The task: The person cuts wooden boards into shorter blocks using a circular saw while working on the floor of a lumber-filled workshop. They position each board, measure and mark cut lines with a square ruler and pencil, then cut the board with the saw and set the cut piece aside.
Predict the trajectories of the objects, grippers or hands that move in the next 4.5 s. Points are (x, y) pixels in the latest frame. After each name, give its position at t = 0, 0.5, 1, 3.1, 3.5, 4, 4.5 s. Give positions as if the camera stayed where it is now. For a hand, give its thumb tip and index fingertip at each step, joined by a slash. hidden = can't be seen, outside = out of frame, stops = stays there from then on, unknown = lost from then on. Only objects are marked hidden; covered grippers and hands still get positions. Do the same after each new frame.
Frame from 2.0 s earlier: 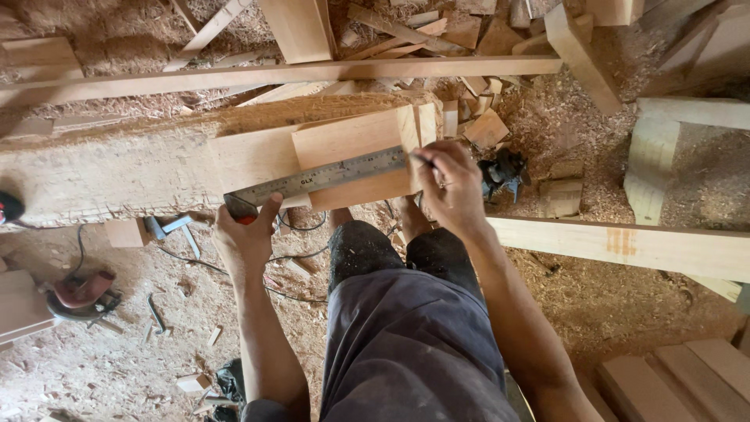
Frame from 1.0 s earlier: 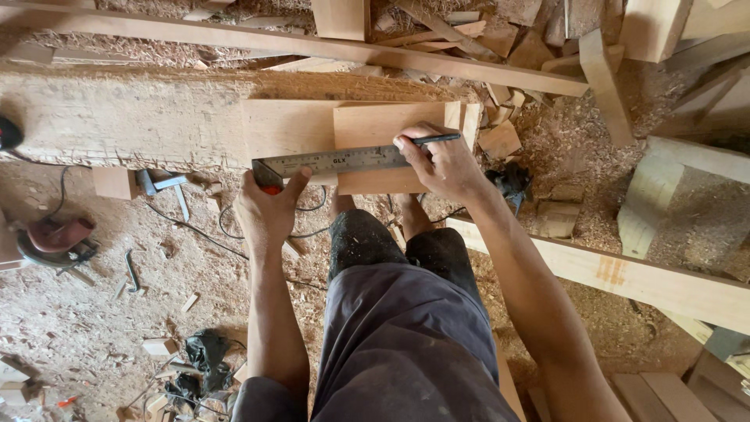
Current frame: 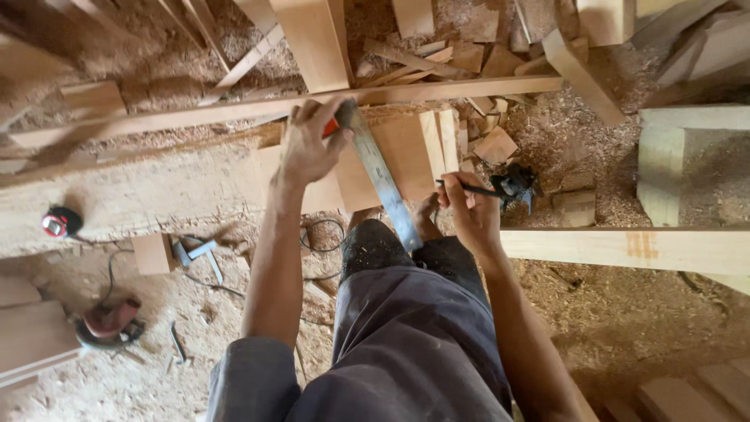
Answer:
metal square ruler with orange handle: (375, 168) (374, 176) (378, 178) (151, 198) stops
dark pencil: (471, 189) (479, 199) (402, 150) hidden hidden hidden hidden
short wooden block: (384, 161) (384, 161) (384, 161) (334, 167) (326, 168) (312, 173) (305, 171)
left hand: (347, 135)/(342, 100) (359, 138)/(351, 102) (353, 137)/(353, 102) (324, 211)/(302, 130) (302, 178)/(271, 109) (287, 222)/(270, 135) (312, 219)/(282, 138)
right hand: (449, 181)/(442, 179) (456, 187)/(449, 182) (393, 147)/(394, 133) unknown

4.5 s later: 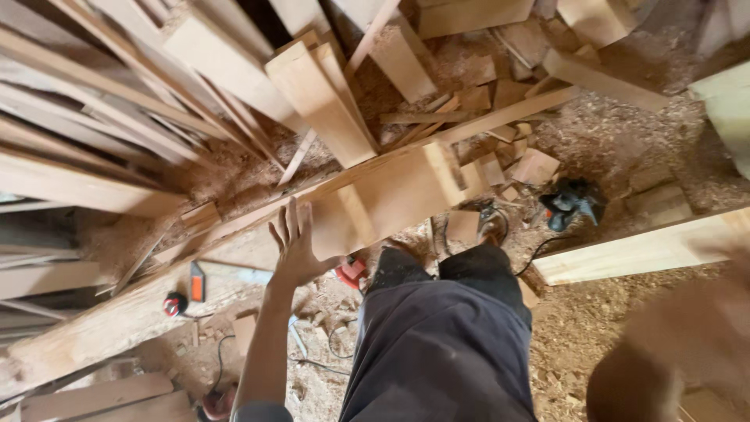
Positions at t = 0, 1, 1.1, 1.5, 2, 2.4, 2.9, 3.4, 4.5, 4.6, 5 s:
black circular saw: (572, 203) (585, 186) (587, 185) (580, 198) (621, 265) (620, 275) (632, 265) (596, 241) (522, 236) (524, 234) (513, 228)
short wooden block: (330, 223) (333, 233) (339, 233) (372, 217) (372, 211) (434, 177) (436, 162) (451, 154) stops
left hand: (346, 264)/(309, 202) (368, 271)/(335, 218) (371, 267)/(334, 214) (365, 267)/(340, 206) (367, 261)/(337, 197) (414, 230)/(401, 154) (427, 216)/(399, 141) (444, 208)/(413, 138) (408, 173)/(394, 158) stops
right hand: (681, 275)/(714, 214) (551, 189)/(550, 173) (551, 192)/(548, 176) (556, 219)/(545, 192) (605, 278)/(607, 243) (606, 294)/(612, 260) (620, 288)/(622, 250) (616, 279)/(612, 235) (572, 286)/(571, 284) (572, 285)/(570, 285) (562, 283)/(561, 282)

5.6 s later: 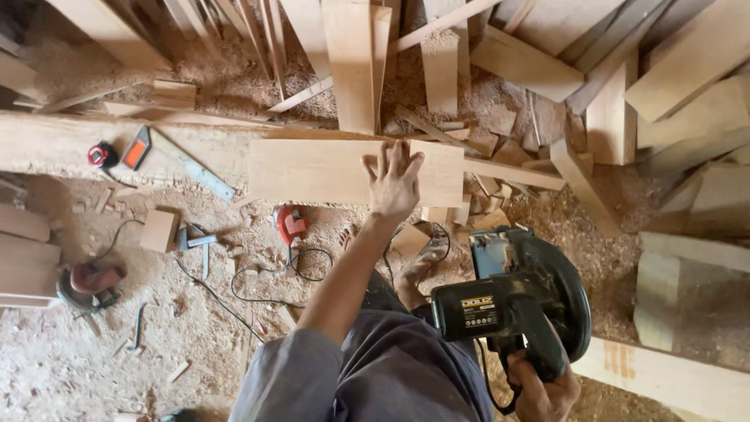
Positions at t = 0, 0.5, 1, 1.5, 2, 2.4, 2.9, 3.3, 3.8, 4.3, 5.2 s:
black circular saw: (516, 299) (540, 301) (545, 302) (525, 318) (526, 325) (498, 303) (453, 263) (444, 255) stops
short wooden block: (422, 173) (430, 173) (407, 142) (208, 158) stops
long wooden board: (334, 171) (334, 171) (334, 171) (334, 171) (387, 173) (417, 173) (412, 169) stops
left hand: (411, 174)/(421, 156) (430, 174)/(440, 135) (419, 182)/(395, 129) (248, 159)/(204, 145) (355, 158)/(331, 131) (377, 159)/(364, 130) (403, 175)/(395, 140) (400, 198)/(396, 147) (401, 203)/(402, 149) (399, 204)/(403, 152) (402, 204)/(407, 158)
right hand: (519, 360)/(524, 340) (538, 345)/(552, 319) (539, 298)/(560, 271) (513, 335)/(538, 309) (495, 350)/(521, 320) (502, 361)/(509, 348) (459, 321)/(458, 316) (446, 309)/(446, 306) (446, 313)/(453, 306) stops

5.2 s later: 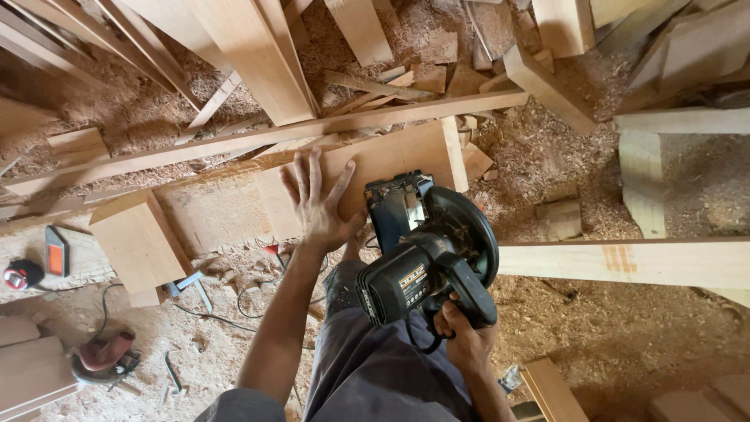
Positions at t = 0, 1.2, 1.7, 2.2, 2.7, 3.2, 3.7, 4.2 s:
black circular saw: (430, 250) (424, 227) (421, 216) (417, 205) (413, 196) (408, 184) (385, 131) (527, 139)
long wooden board: (361, 176) (356, 180) (354, 185) (350, 185) (349, 187) (340, 190) (288, 203) (325, 183)
left hand: (366, 210)/(353, 163) (364, 215)/(357, 168) (362, 218)/(356, 170) (366, 222)/(357, 172) (348, 212)/(355, 173) (370, 219)/(353, 169) (353, 212)/(340, 175) (341, 198)/(326, 166)
right hand: (449, 306)/(453, 297) (447, 284)/(450, 274) (442, 274)/(446, 265) (440, 263)/(443, 254) (436, 254)/(440, 243) (430, 241)/(432, 232) (392, 182)/(396, 170) (510, 172)/(534, 147)

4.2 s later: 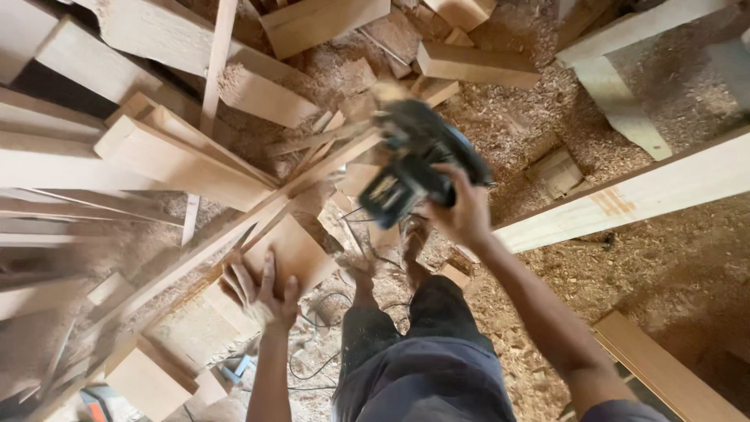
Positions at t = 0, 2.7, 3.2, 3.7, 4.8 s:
metal square ruler with orange handle: (103, 399) (103, 399) (107, 392) outside (268, 302)
dark pencil: hidden hidden (249, 339) (305, 302) (317, 285)
black circular saw: (422, 161) (479, 180) stops
long wooden board: (275, 267) (252, 296) stops
left hand: (292, 276)/(270, 252) (113, 385)/(92, 395) (85, 413)/(69, 421) outside (222, 332)/(221, 342)

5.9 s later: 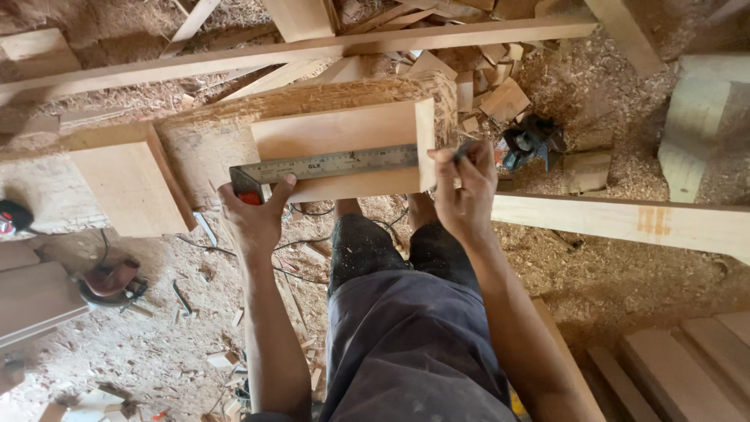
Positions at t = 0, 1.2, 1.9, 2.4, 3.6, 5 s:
metal square ruler with orange handle: (322, 165) (313, 167) (317, 165) (321, 164) (356, 169) (348, 178)
dark pencil: (462, 154) (405, 148) (430, 204) (433, 200) (436, 237) (476, 218)
left hand: (293, 180)/(248, 193) (298, 179)/(254, 191) (286, 179)/(241, 190) (288, 179)/(246, 192) (341, 113)/(333, 73) (325, 125)/(311, 86)
right hand: (444, 156)/(436, 159) (375, 151)/(376, 141) (411, 180)/(415, 171) (417, 174)/(418, 166) (432, 217)/(439, 200) (371, 237)/(357, 207)

